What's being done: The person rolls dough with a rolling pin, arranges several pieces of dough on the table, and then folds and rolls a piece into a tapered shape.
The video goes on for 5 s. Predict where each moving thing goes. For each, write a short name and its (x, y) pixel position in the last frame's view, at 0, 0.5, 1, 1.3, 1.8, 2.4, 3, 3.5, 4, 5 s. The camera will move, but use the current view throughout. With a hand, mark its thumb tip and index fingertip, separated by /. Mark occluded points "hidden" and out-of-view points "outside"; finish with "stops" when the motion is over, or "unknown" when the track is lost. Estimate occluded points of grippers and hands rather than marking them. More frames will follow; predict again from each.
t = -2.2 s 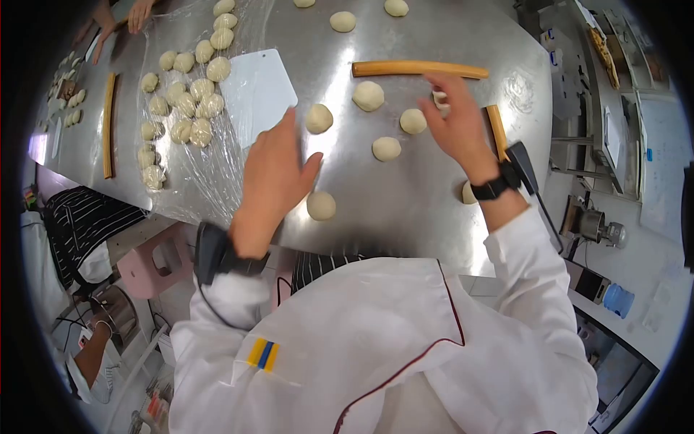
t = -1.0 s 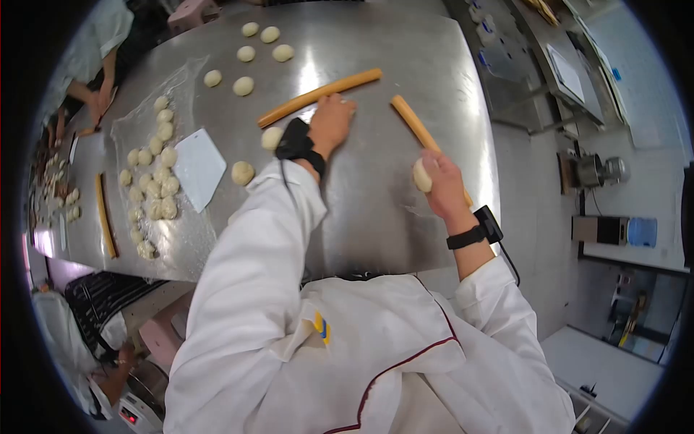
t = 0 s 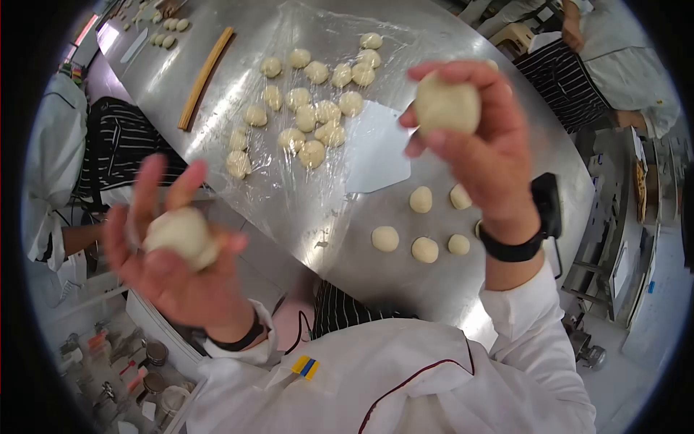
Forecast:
clear plastic wrap: (309, 130) (309, 130) (292, 146) (287, 149) (293, 145) (318, 112) stops
dough ball: (181, 239) (389, 248) (327, 211) (266, 182) stops
dough ball: (447, 106) (396, 267) (342, 220) (314, 195) (303, 205) (312, 199) stops
left hand: (141, 279)/(134, 181) (337, 246)/(330, 238) (329, 270)/(323, 269) (338, 268)/(334, 266) (335, 263)/(331, 261) (361, 231)/(359, 209) (433, 210)/(433, 200) (436, 200)/(433, 194) (465, 211)/(467, 191) (399, 249)/(401, 232)
right hand: (428, 127)/(430, 61) (409, 233)/(388, 235) (320, 221)/(325, 208) (316, 210)/(320, 186) (305, 199)/(296, 191) (415, 275)/(415, 262) (482, 256)/(487, 254) (476, 256)/(480, 255) (472, 292)/(473, 285) (479, 274)/(480, 267)

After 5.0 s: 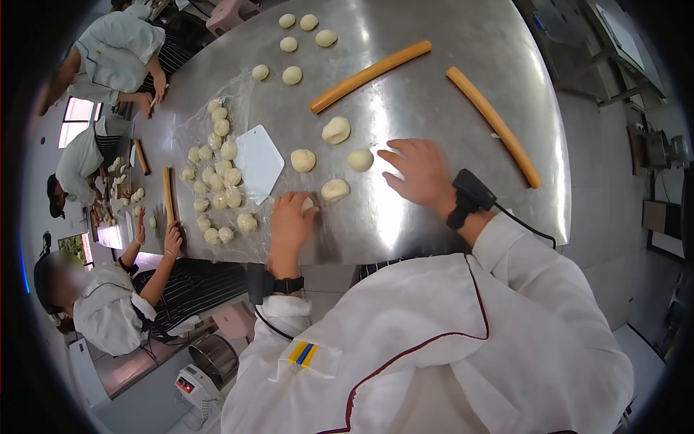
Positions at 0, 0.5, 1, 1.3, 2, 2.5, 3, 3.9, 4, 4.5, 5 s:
wooden rolling pin: (497, 125) (497, 125) (497, 125) (497, 125) (497, 125) (497, 125) (497, 125) (494, 122) (497, 124) (516, 162) (486, 162)
dough ball: (304, 161) (306, 157) (306, 160) (305, 161) (305, 161) (277, 160) (296, 153) stops
dough ball: (375, 124) (375, 124) (375, 124) (375, 124) (375, 124) (375, 124) (375, 124) (375, 124) (375, 124) (450, 169) (441, 181)
dough ball: (360, 159) hidden hidden hidden (391, 195) (350, 180) stops
dough ball: (335, 190) (335, 190) (335, 190) (335, 190) (335, 190) (347, 162) (318, 166) stops
dough ball: (308, 204) (302, 206) (302, 206) (302, 206) (302, 206) (302, 206) (302, 206) (297, 195) (296, 194) (293, 188) (293, 188)
left hand: (317, 206)/(306, 194) (306, 156)/(298, 152) (337, 162)/(321, 139) (395, 167)/(399, 142) (383, 199)/(380, 172) (283, 170)/(269, 154) (307, 210)/(302, 195) (345, 103)/(336, 86) (357, 99)/(345, 77) (463, 189)/(470, 168) (451, 205)/(450, 184)
right hand: (392, 167)/(386, 161) (353, 175)/(351, 166) (404, 173)/(399, 162) (430, 201)/(427, 181) (438, 182)/(432, 175) (339, 166)/(338, 153) (339, 181)/(332, 159) (511, 165)/(524, 152) (515, 167)/(525, 154) (527, 202)/(536, 202) (508, 206)/(518, 198)

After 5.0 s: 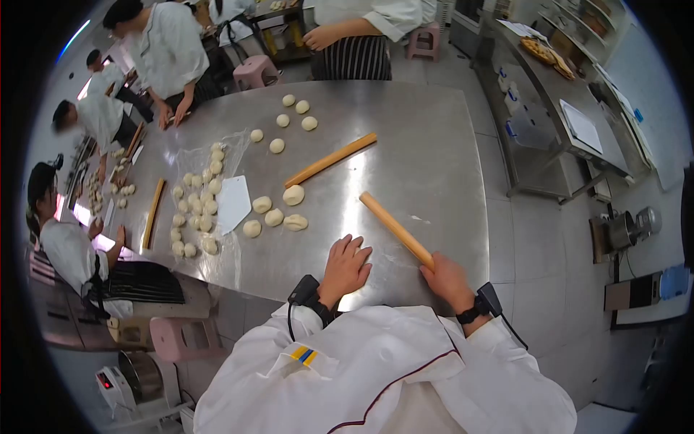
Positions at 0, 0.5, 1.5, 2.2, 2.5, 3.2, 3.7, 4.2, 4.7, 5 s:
wooden rolling pin: (403, 237) (397, 246) (397, 271) (397, 271) (397, 271) (397, 271) (388, 267) (391, 268) (394, 225) (380, 233)
dough ball: (261, 204) (261, 204) (261, 204) (261, 204) (261, 204) (337, 216) (417, 229) (451, 236) stops
dough ball: (293, 195) (293, 195) (293, 195) (321, 189) (502, 282) (473, 286) stops
dough ball: (366, 249) (358, 258) hidden hidden hidden (344, 246) (367, 252) (372, 254) (309, 239) (329, 234)
dough ball: (295, 222) (295, 222) (467, 214) stops
dough ball: (273, 217) (273, 217) (273, 217) (294, 202) (492, 242) (475, 254) stops
dough ball: (252, 228) (319, 214) (459, 187) stops
left hand: (368, 267)/(369, 249) (261, 242)/(256, 226) (448, 198)/(463, 191) (294, 210)/(296, 194) (475, 247)/(489, 235) (265, 209)/(270, 198) (417, 236)/(423, 220) (361, 263)/(370, 241) (327, 248)/(323, 237) (340, 260)/(339, 233)
right hand: (420, 274)/(432, 269) (415, 284)/(428, 271) (457, 233)/(469, 215) (320, 198)/(324, 183) (491, 288)/(505, 277) (345, 268)/(343, 253) (405, 298)/(409, 284) (409, 301)/(417, 296) (406, 263)/(407, 273) (397, 269)/(400, 276)

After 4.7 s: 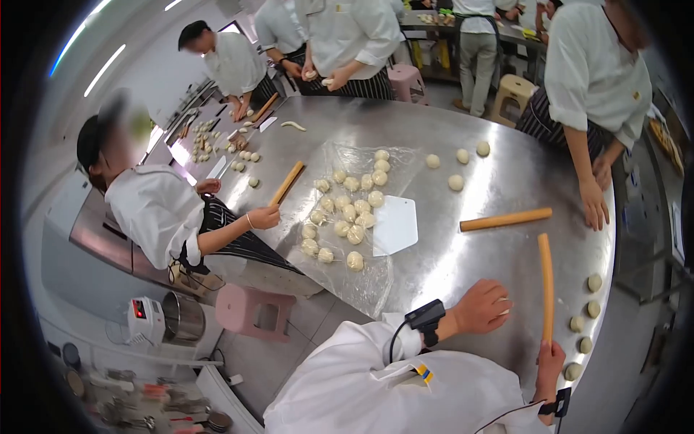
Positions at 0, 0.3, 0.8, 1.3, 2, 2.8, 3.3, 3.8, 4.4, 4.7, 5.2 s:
wooden rolling pin: (548, 304) (530, 305) (513, 307) (520, 319) (524, 316) (511, 316) (517, 312) (520, 301) (523, 305) stops
dough ball: (503, 307) (491, 294) (485, 300) (478, 306) stops
left hand: (505, 316)/(509, 306) (487, 319)/(497, 294) (489, 337)/(507, 317) (454, 328)/(464, 314) (382, 282)/(363, 259) (383, 268)/(363, 251) (386, 284)/(368, 268) (493, 319)/(503, 306) (491, 340)/(501, 333) (478, 335)/(485, 328) (478, 344)/(477, 339)
right hand: (545, 341)/(540, 349) (532, 342)/(529, 348) (518, 347)/(516, 348) (520, 354)/(528, 350) (524, 350)/(533, 346) (523, 348)/(533, 343) (525, 346)/(535, 339) (518, 330)/(529, 323) (525, 336)/(537, 329) stops

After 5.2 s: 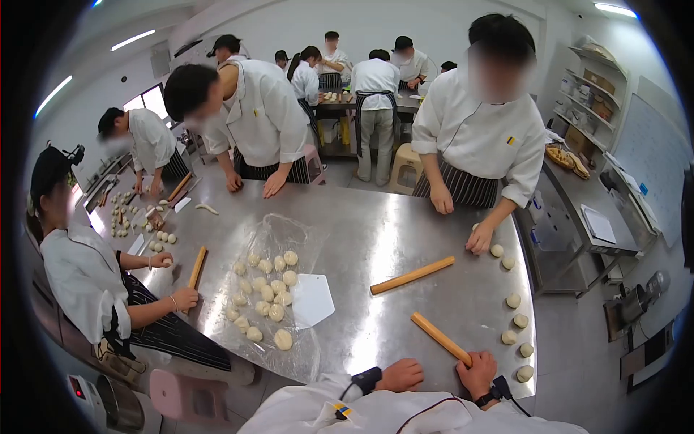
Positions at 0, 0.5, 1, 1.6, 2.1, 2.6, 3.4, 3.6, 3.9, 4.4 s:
wooden rolling pin: (447, 343) (447, 343) (423, 359) (440, 374) (433, 390) (459, 374) (471, 365) (477, 358) (448, 363) (425, 383)
left hand: (418, 384)/(415, 380) (415, 373)/(415, 368) (381, 344)/(365, 328) (368, 353)/(368, 350) (363, 356)/(364, 353) (427, 363)/(426, 346) (409, 368)/(411, 360) (425, 366)/(430, 359) (422, 361)/(428, 348) (367, 363)/(363, 348)
right hand: (460, 364)/(468, 358) (461, 363)/(469, 358) (431, 387)/(439, 382) (442, 409)/(443, 406) (429, 422)/(426, 430) (446, 407)/(445, 412) (457, 396)/(466, 386) (461, 392)/(468, 388) (446, 392)/(453, 391) (433, 413)/(439, 412)

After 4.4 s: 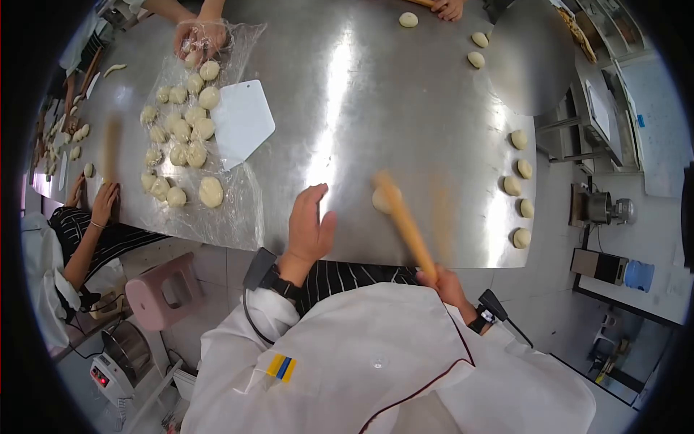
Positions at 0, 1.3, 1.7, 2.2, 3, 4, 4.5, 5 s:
wooden rolling pin: (411, 234) (505, 202) (486, 182) (449, 181) (460, 207) (467, 219) (462, 212) (418, 212)
left hand: (331, 212)/(323, 188) (411, 207)/(412, 199) (398, 212)/(395, 208) (390, 198)/(387, 189) (400, 215)/(397, 214) (426, 209)/(429, 207) (413, 206)/(409, 206) (361, 210)/(380, 184)
right hand: (424, 283)/(429, 278) (476, 229)/(467, 238) (461, 218)/(456, 226) (448, 229)/(448, 238) (452, 252)/(452, 257) (457, 262)/(455, 263) (458, 257)/(458, 254) (452, 231)/(458, 219)

